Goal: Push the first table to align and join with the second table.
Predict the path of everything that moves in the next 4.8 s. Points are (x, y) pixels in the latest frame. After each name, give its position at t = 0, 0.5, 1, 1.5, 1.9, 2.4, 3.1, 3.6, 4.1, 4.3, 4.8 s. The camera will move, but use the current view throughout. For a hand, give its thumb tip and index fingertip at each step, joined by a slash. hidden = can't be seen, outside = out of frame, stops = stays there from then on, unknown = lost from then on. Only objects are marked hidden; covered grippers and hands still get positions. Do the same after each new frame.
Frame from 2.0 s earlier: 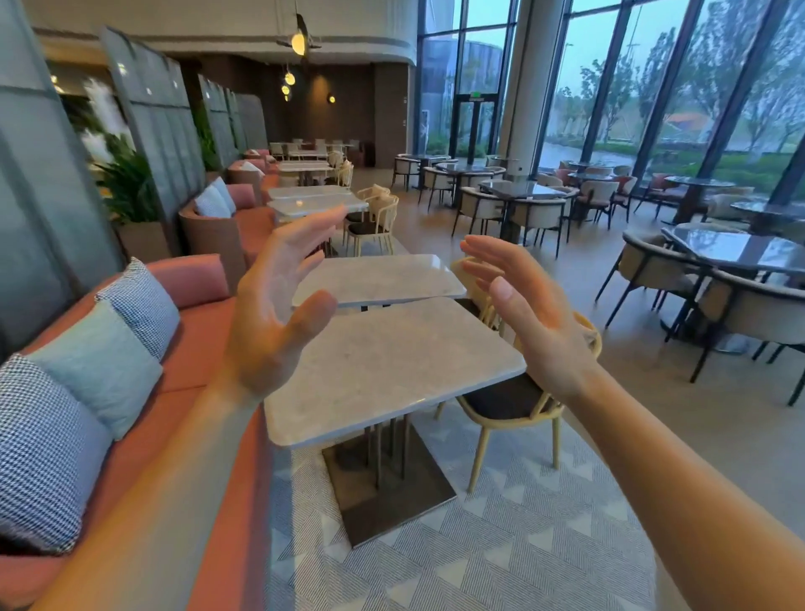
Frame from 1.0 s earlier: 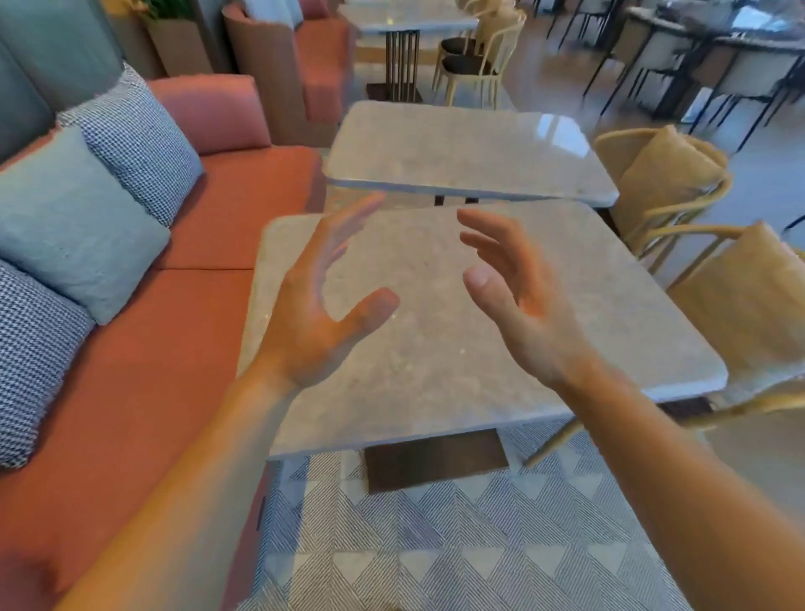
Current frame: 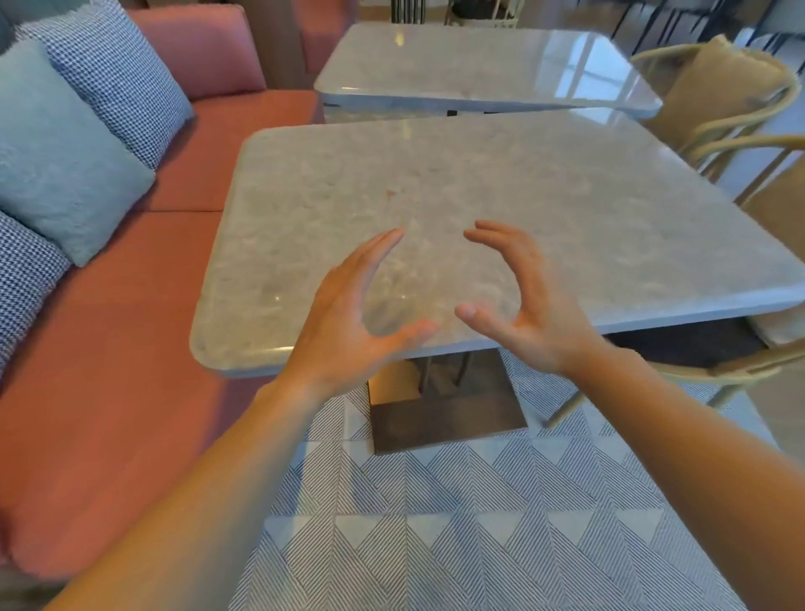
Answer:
grey marble pedestal table: (472, 220) (456, 231) (453, 231) (452, 219) (444, 214) (437, 208) (431, 204) (424, 200) (420, 196) (420, 195) (415, 191)
left hand: (438, 321)/(407, 225) (434, 351)/(411, 272) (432, 350)/(410, 270) (415, 334)/(398, 257) (399, 323)/(388, 248) (387, 310)/(380, 239) (373, 300)/(371, 232) (364, 293)/(366, 228) (354, 284)/(360, 223) (351, 281)/(356, 222) (346, 279)/(352, 221)
right hand: (457, 304)/(463, 239) (452, 344)/(455, 283) (460, 342)/(463, 268) (442, 328)/(451, 258) (425, 316)/(440, 252) (413, 307)/(431, 242) (398, 297)/(423, 236) (390, 291)/(418, 232) (382, 283)/(410, 226) (379, 281)/(409, 224) (375, 278)/(406, 226)

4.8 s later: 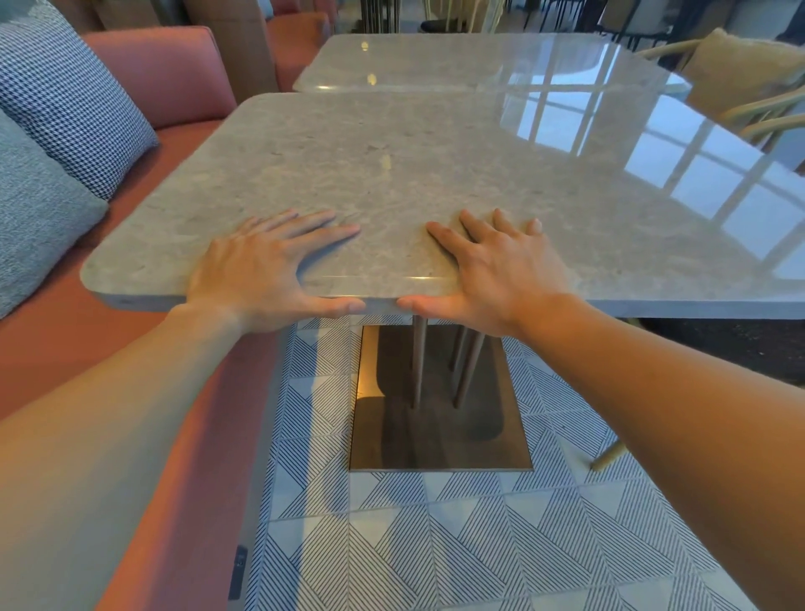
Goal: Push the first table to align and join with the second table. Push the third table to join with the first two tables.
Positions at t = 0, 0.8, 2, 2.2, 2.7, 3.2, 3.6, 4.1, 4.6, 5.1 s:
grey marble pedestal table: (440, 180) (458, 186) (472, 189) (476, 185) (479, 193) (461, 189) stops
left hand: (365, 300)/(361, 220) (439, 308)/(410, 235) (659, 298)/(642, 220) (660, 296)/(644, 218) (640, 304)/(657, 216) (701, 209)/(648, 187) unknown
right hand: (402, 298)/(434, 225) (664, 296)/(636, 226) (653, 300)/(638, 230) (657, 300)/(642, 225) (669, 294)/(638, 232) (712, 216)/(673, 190) outside unknown

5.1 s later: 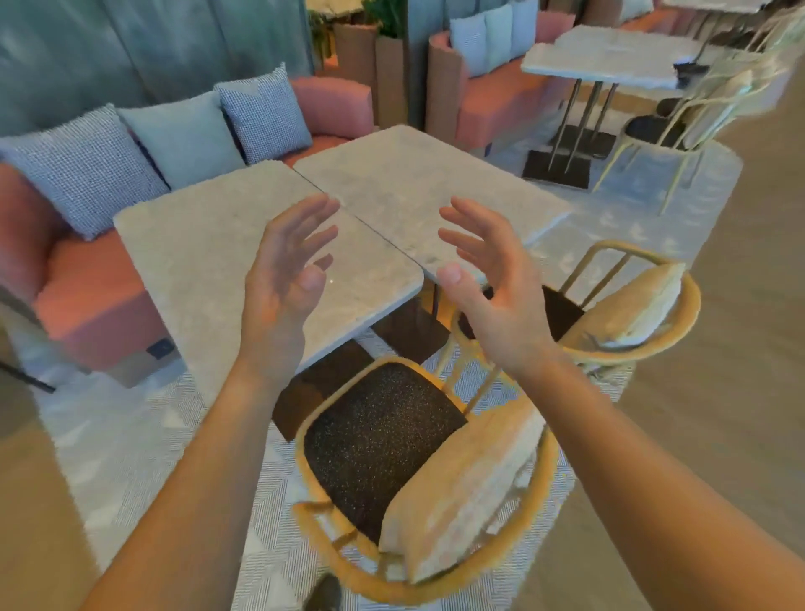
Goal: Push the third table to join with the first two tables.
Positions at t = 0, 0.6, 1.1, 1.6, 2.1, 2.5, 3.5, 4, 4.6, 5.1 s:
grey marble pedestal table: (241, 258) (241, 258) (241, 258) (241, 258) (279, 284) (279, 290) (285, 294) (290, 298) (299, 304) (307, 308)
left hand: (321, 256)/(328, 189) (393, 259)/(338, 223) (367, 231)/(329, 230) (338, 305)/(334, 302) (292, 340)/(301, 342) (296, 340)/(296, 338) (301, 342)/(300, 341) (304, 347)/(301, 348) (311, 353)/(309, 354) (317, 360)/(315, 361)
right hand: (435, 254)/(449, 203) (443, 219)/(408, 193) (391, 216)/(372, 207) (363, 280)/(359, 281) (374, 291)/(367, 302) (369, 296)/(364, 299) (371, 299)/(367, 302) (375, 302)/(372, 304) (380, 307)/(378, 309) (385, 313)/(383, 315)

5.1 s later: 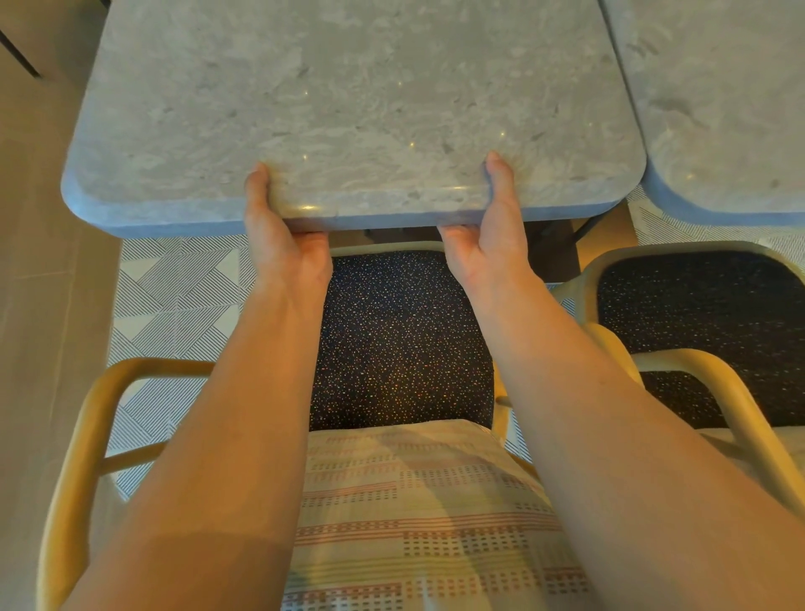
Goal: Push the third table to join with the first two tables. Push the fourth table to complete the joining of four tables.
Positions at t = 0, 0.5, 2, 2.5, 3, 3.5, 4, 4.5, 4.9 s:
grey marble pedestal table: (357, 69) (361, 84) outside outside outside hidden hidden hidden hidden

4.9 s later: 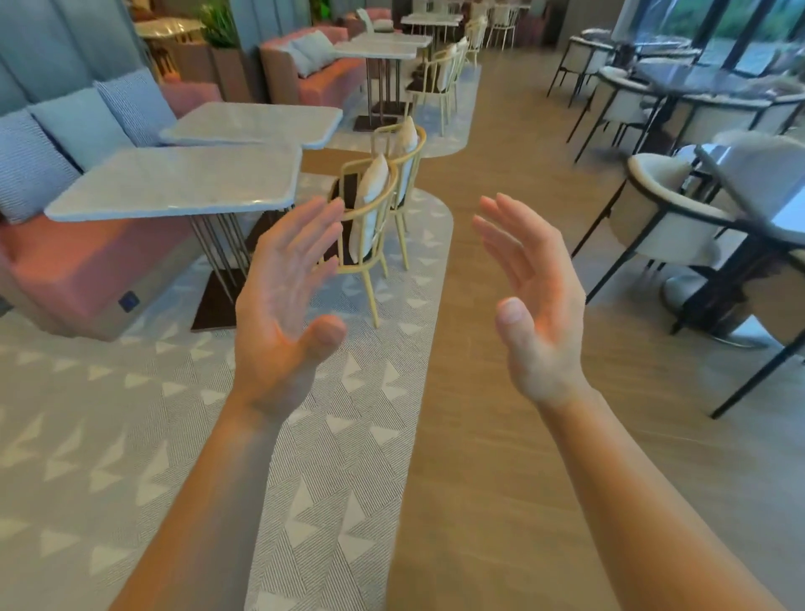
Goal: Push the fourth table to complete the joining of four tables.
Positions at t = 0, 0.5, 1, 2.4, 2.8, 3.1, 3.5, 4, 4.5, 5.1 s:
left hand: (341, 306)/(329, 197) (372, 122)/(355, 90) (304, 81)/(287, 64) (73, 49)/(64, 48) (22, 55)/(32, 51) (0, 76)/(8, 67) (42, 127)/(50, 120) (119, 205)/(132, 192) (123, 208)/(132, 192) (126, 211)/(133, 192)
right hand: (496, 277)/(494, 205) (442, 128)/(443, 112) (353, 85)/(350, 75) (120, 59)/(126, 60) (63, 66)/(84, 65) (41, 78)/(67, 77) (61, 127)/(90, 129) (120, 196)/(139, 188) (126, 209)/(146, 196) (123, 209)/(143, 194)

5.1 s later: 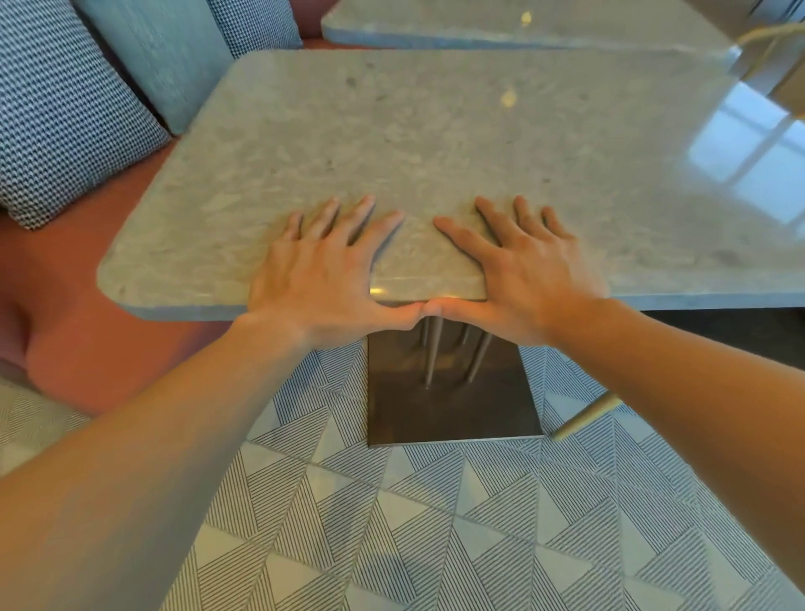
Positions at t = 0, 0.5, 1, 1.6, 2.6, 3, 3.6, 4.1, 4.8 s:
grey marble pedestal table: (484, 164) (474, 155) (461, 148) (459, 144) (454, 139) (455, 137) (463, 139) (451, 141) (454, 143)
left hand: (436, 307)/(400, 202) (378, 275)/(364, 178) (342, 255)/(344, 167) (317, 234)/(331, 156) (305, 227)/(320, 148) (304, 223)/(320, 148) (404, 245)/(400, 169) (596, 272)/(600, 191) (598, 274)/(607, 189)
right hand: (427, 301)/(435, 212) (372, 271)/(397, 194) (335, 250)/(374, 180) (315, 235)/(359, 170) (301, 225)/(351, 163) (301, 223)/(353, 164) (425, 256)/(438, 195) (601, 266)/(610, 202) (596, 269)/(612, 199)

